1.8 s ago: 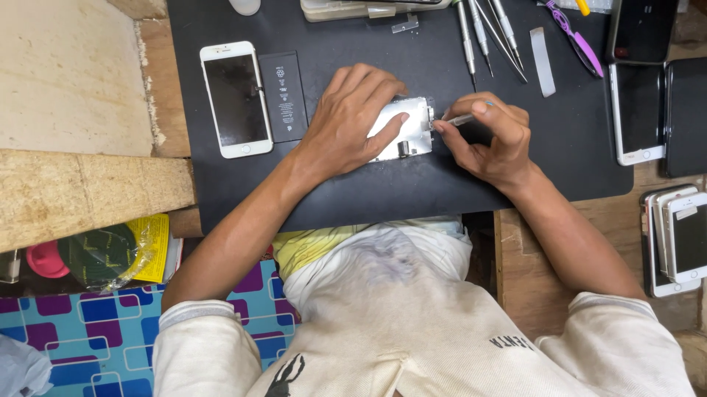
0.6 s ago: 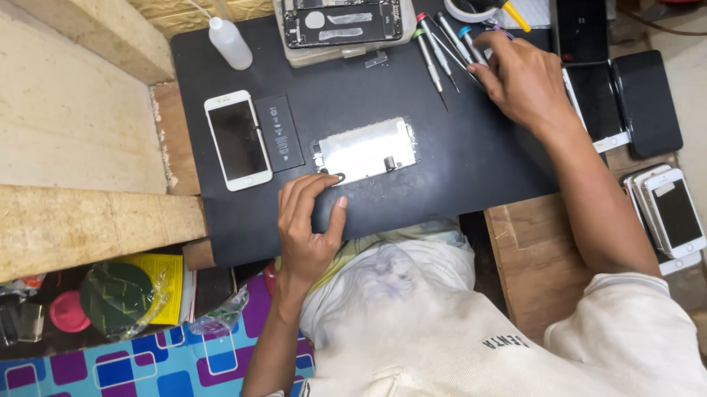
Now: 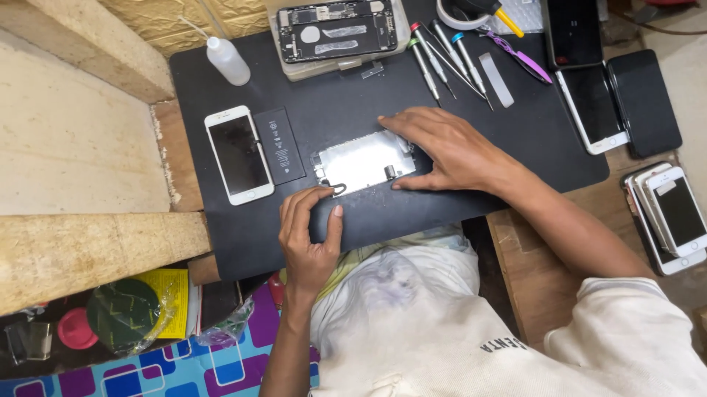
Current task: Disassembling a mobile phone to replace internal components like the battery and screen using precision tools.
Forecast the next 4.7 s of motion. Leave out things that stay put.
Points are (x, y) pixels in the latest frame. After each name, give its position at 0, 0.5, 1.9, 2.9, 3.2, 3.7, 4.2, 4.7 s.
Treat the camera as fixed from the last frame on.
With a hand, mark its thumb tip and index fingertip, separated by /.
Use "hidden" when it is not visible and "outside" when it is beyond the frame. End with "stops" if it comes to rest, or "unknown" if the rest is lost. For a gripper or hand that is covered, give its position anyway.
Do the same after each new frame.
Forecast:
phone screen assembly with silver backplate: (366, 162) (353, 168) (275, 239) (226, 199) (223, 199) (221, 196) (268, 146) (264, 167)
open phone body with exposed circuitry: (336, 31) (336, 31) (342, 44) (362, 153) stops
black phone battery: (281, 146) (281, 146) (281, 146) (281, 146) (272, 147) (297, 147) (416, 180) (415, 185)
left hand: (336, 206)/(331, 192) (321, 200)/(306, 180) (253, 260)/(247, 253) (214, 228)/(207, 224) (211, 230)/(204, 223) (211, 225)/(205, 215) (243, 176)/(242, 157) (243, 192)/(232, 169)
right hand: (395, 188)/(385, 126) (391, 183)/(384, 131) (366, 87)/(365, 12) (337, 165)/(325, 118) (283, 172)/(265, 105) (305, 133)/(305, 111) (433, 169)/(429, 151) (431, 171)/(428, 156)

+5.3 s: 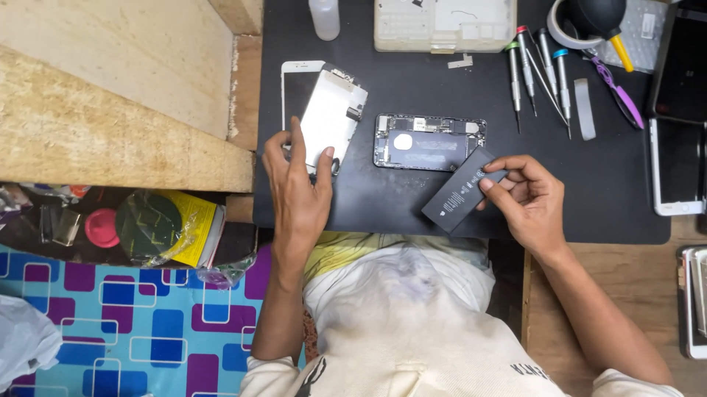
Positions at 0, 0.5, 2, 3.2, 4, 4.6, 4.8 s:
black phone battery: (464, 190) (467, 181) (445, 182) (433, 142) stops
left hand: (330, 152)/(296, 121) (348, 159)/(315, 121) (431, 193)/(422, 162) (405, 155)/(407, 147) (403, 160)/(406, 150) stops
right hand: (486, 182)/(490, 168) (492, 184)/(502, 170) (465, 192)/(475, 170) (458, 155)/(460, 152) (434, 164)/(442, 132) (461, 164)/(460, 148) (461, 164)/(460, 148)

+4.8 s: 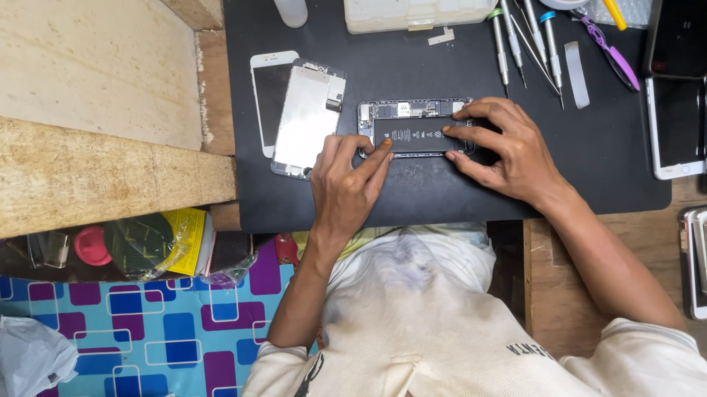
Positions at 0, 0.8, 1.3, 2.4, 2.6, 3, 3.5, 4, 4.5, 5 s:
phone screen assembly with silver backplate: (308, 119) (308, 119) (308, 119) (308, 119) (308, 119) (313, 121) (351, 78) (411, 68) (409, 75) (406, 73)
left hand: (388, 153)/(390, 146) (418, 179)/(407, 143) (434, 189)/(413, 142) (414, 159)/(394, 126) (383, 144)/(363, 100) (317, 128)/(284, 94) (345, 85)/(329, 40) (408, 64)/(406, 31) (406, 65)/(405, 38) (403, 62)/(404, 37)
right hand: (449, 150)/(447, 134) (441, 171)/(437, 150) (441, 164)/(438, 146) (451, 161)/(455, 117) (450, 161)/(455, 117) (450, 161)/(455, 116) (450, 156)/(457, 112) (433, 133)/(446, 88) (433, 131)/(438, 89) (434, 132)/(436, 101)

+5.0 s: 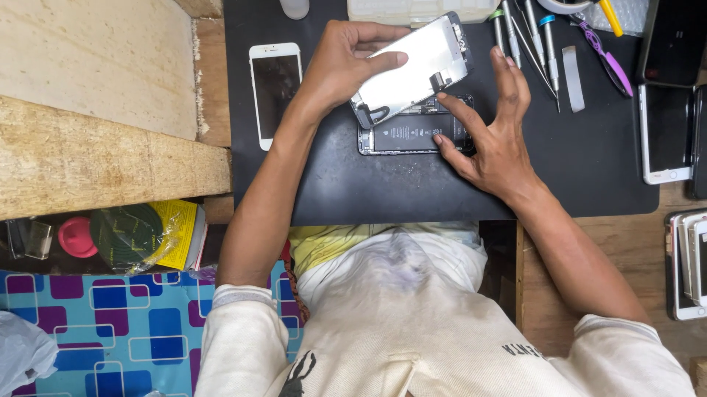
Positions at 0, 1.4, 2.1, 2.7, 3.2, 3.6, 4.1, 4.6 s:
phone screen assembly with silver backplate: (409, 69) (432, 68) (431, 68) (434, 71) (434, 71) (432, 72) (437, 71) (438, 70)
left hand: (407, 58)/(409, 32) (432, 53)/(436, 37) stops

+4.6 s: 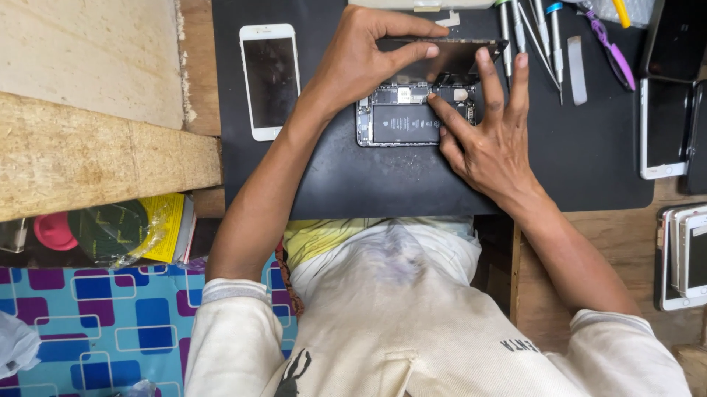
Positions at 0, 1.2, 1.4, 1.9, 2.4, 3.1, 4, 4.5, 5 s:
phone screen assembly with silver backplate: (442, 61) (422, 67) stops
left hand: (440, 47)/(446, 28) (415, 50)/(424, 55) (414, 51)/(423, 54) (414, 49)/(420, 58) (415, 51)/(419, 63) (414, 49)/(419, 60) stops
right hand: (446, 123)/(433, 97) (380, 94)/(377, 97) (383, 97)/(376, 100) (376, 94)/(373, 97) (366, 98)/(366, 99) (366, 97)/(368, 99) (364, 94)/(368, 100) (368, 91)/(370, 99) (360, 91)/(364, 96)

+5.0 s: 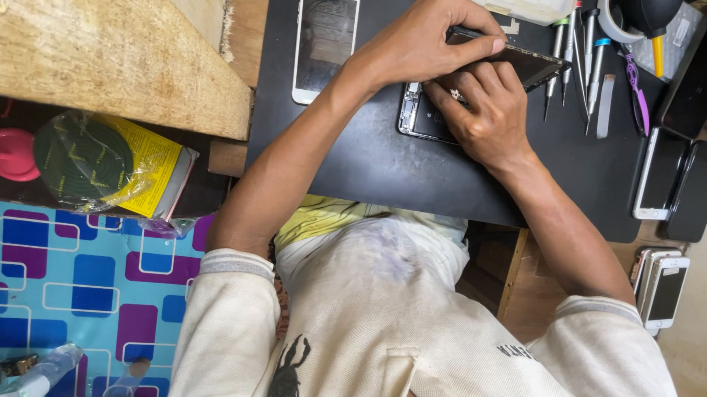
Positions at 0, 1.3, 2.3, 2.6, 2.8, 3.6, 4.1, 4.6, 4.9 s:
phone screen assembly with silver backplate: (505, 61) (502, 60) (500, 59) (500, 61) (501, 59) (509, 58) (515, 73) (525, 75) (525, 77)
left hand: (501, 42)/(502, 52) (498, 42)/(500, 52) (499, 42)/(498, 54) (501, 42)/(498, 57) (501, 40)/(496, 56) (506, 40)/(506, 53) (510, 72)/(514, 66) (514, 71)/(516, 71) (517, 72)/(515, 72)
right hand: (429, 74)/(430, 81) (433, 76)/(430, 83) (432, 78)/(430, 80) (432, 81)/(429, 82) (431, 84)/(427, 86) (443, 91)/(431, 82) (613, 24)/(605, 17) (517, 26)/(516, 21) (520, 26)/(523, 28)

